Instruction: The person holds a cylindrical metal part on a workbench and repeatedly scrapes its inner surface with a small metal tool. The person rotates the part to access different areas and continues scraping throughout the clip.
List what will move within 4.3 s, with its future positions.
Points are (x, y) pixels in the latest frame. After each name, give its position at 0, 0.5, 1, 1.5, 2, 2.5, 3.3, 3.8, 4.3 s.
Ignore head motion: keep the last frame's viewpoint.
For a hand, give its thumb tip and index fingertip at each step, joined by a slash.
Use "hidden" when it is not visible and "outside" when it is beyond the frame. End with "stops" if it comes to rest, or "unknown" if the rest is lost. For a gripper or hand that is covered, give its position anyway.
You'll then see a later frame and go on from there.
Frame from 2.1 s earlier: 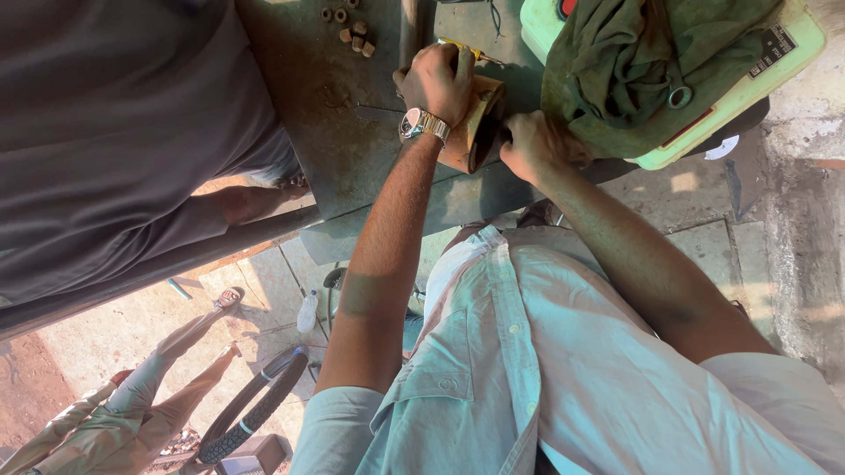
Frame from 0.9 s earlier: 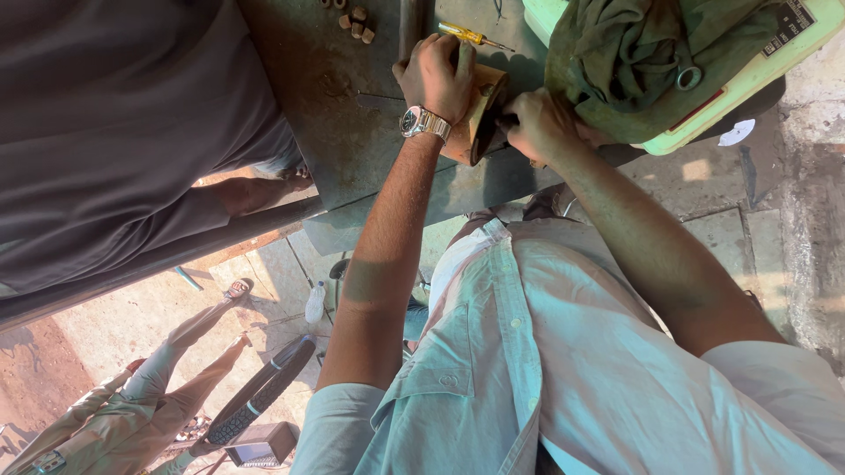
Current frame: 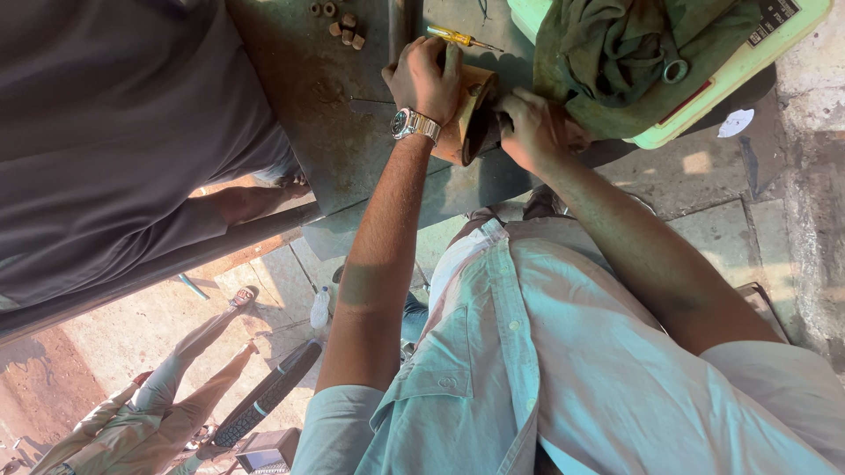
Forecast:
rusty yellow cylindrical metal part: (459, 113) (452, 113) (452, 115) (449, 113) (448, 115) (447, 115) (450, 115) (438, 137) (412, 149)
small thin metal scraper: (499, 116) (486, 128) (478, 139) (475, 135) (480, 122) (478, 130) (500, 118) (492, 126) (469, 151)
left hand: (455, 48)/(448, 55) (451, 45)/(443, 52) (448, 48)/(440, 61) (444, 48)/(436, 60) (445, 49)/(438, 59) (444, 49)/(435, 56) (493, 80)/(449, 71) (475, 102)/(461, 83) (434, 161)/(405, 127)
right hand: (504, 129)/(498, 117) (490, 131)/(489, 120) (482, 143)/(481, 131) (476, 141)/(479, 131) (495, 134)/(486, 120) (494, 135)/(495, 107) (502, 135)/(496, 126) (494, 135)/(486, 126) (480, 150)/(480, 147)

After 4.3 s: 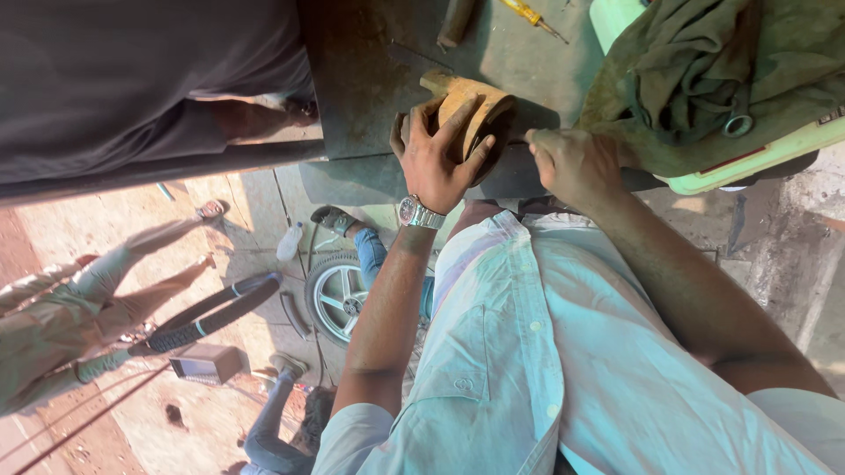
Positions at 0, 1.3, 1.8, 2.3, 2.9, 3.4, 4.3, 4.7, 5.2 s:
rusty yellow cylindrical metal part: (473, 125) (485, 149) stops
small thin metal scraper: (522, 142) (517, 171) (509, 175) (511, 168) (517, 167) (509, 173) (511, 167) (502, 162) (515, 159)
left hand: (490, 144)/(473, 100) (508, 180)/(482, 119) (466, 126)/(467, 107) (458, 125)/(464, 104) (464, 125)/(468, 103) stops
right hand: (533, 145)/(533, 141) (526, 183)/(528, 181) (514, 183)/(522, 179) (517, 175)/(521, 174) (519, 175)/(518, 168) (514, 179)/(512, 171) (518, 174)/(518, 166) (520, 175)/(521, 171) (524, 165)/(528, 164)

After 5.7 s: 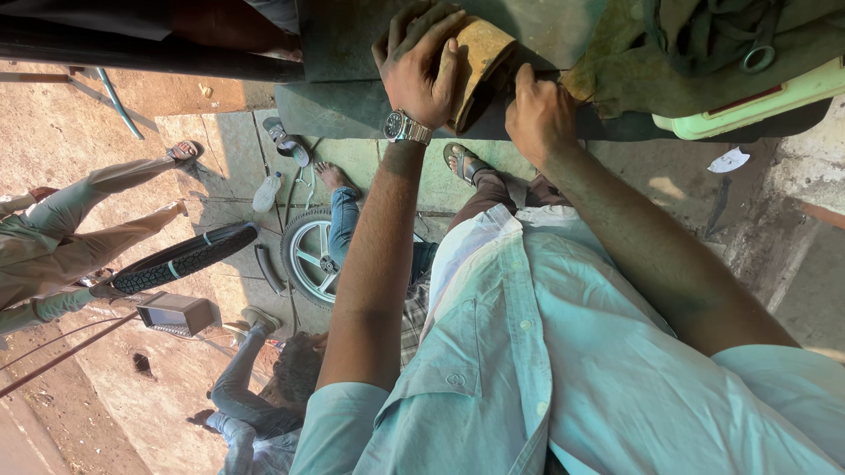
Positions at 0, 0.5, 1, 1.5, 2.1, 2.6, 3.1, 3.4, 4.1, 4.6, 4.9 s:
small thin metal scraper: (508, 92) (489, 120) (499, 113) (494, 126) (488, 123) (499, 111) (492, 117) (486, 119) (494, 108) (497, 101) (481, 114)
right hand: (517, 107)/(522, 100) (487, 118)/(502, 117) (496, 123)/(509, 125) (490, 134)/(497, 133) (499, 127)/(508, 126) (507, 132)/(505, 124) (500, 134)/(496, 123) (500, 133)/(498, 121) (499, 120)/(504, 126) (499, 118)/(504, 117) (490, 122)/(495, 126)

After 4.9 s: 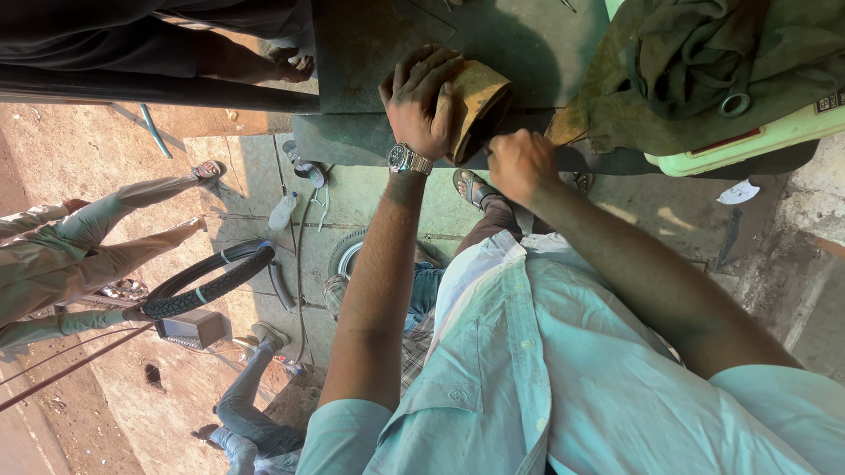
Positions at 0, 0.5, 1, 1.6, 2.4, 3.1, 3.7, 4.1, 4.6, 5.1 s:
small thin metal scraper: (486, 146) (487, 147) (484, 145) (488, 138) (486, 136) (489, 146) (486, 158) (494, 142) (501, 138) (505, 136)
left hand: (448, 84)/(457, 60) (446, 83)/(457, 59) (445, 84)/(455, 60) (447, 85)/(456, 63) (451, 84)/(460, 60) (490, 133)/(467, 63) (483, 135)/(463, 66) (483, 135)/(462, 67) (491, 133)/(466, 63) (493, 133)/(470, 64)
right hand: (494, 154)/(499, 158) (492, 153)/(496, 157) (496, 154)/(498, 150) (493, 145)/(501, 130) (496, 143)/(501, 138) (507, 146)/(503, 137) (494, 160)/(501, 155) (511, 149)/(504, 148) (516, 139)/(505, 138) (522, 140)/(514, 137)

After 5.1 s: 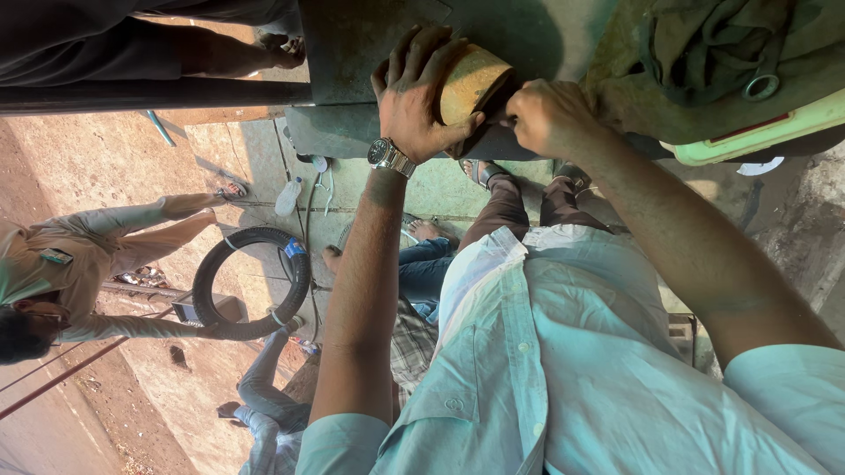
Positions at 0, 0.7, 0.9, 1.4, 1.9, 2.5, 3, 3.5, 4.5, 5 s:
rusty yellow cylindrical metal part: (471, 92) (474, 89) (474, 93) (468, 92) (465, 120) (458, 124) (461, 111) (478, 82) (468, 93) (466, 93)
small thin metal scraper: (503, 120) (504, 132) (514, 120) (518, 135) (509, 152) (486, 162) (486, 157) (501, 127) (486, 133) (492, 106)
left hand: (487, 120)/(460, 44) (491, 115)/(464, 36) (508, 97)/(466, 33) (497, 91)/(486, 42) (498, 138)/(473, 86) (478, 145)/(455, 90) (471, 138)/(467, 79) (506, 98)/(480, 43) (463, 80)/(455, 38) (464, 81)/(457, 37)
right hand: (520, 124)/(513, 121) (513, 140)/(516, 132) (508, 125)/(521, 120) (521, 137)/(521, 133) (520, 163)/(523, 159) (485, 170)/(503, 167) (484, 157)/(495, 154) (508, 150)/(515, 146) (493, 140)/(499, 131) (491, 141)/(498, 135)

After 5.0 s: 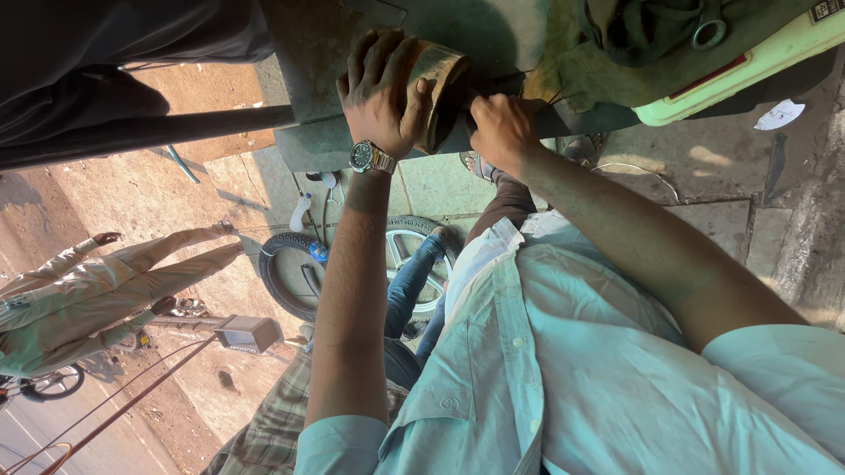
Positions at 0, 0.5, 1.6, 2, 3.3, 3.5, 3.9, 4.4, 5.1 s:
rusty yellow cylindrical metal part: (430, 92) (430, 92) (427, 96) (422, 102) (419, 105) (419, 104) (418, 104) (416, 102) (407, 103)
small thin metal scraper: (470, 100) (468, 129) (468, 115) (458, 132) (451, 144) (442, 150) (445, 147) (446, 135) (449, 123)
left hand: (425, 82)/(413, 38) (424, 75)/(411, 37) (422, 86)/(405, 45) (410, 92)/(389, 49) (389, 92)/(382, 55) (388, 90)/(381, 54) (390, 87)/(380, 51) (386, 85)/(379, 49) (380, 89)/(374, 53)
right hand: (475, 136)/(481, 129) (476, 137)/(480, 123) (480, 127)/(483, 124) (459, 133)/(456, 125) (457, 151)/(458, 156) (454, 153)/(455, 153) (457, 145)/(458, 146) (451, 138)/(449, 127) (450, 131)/(453, 122)

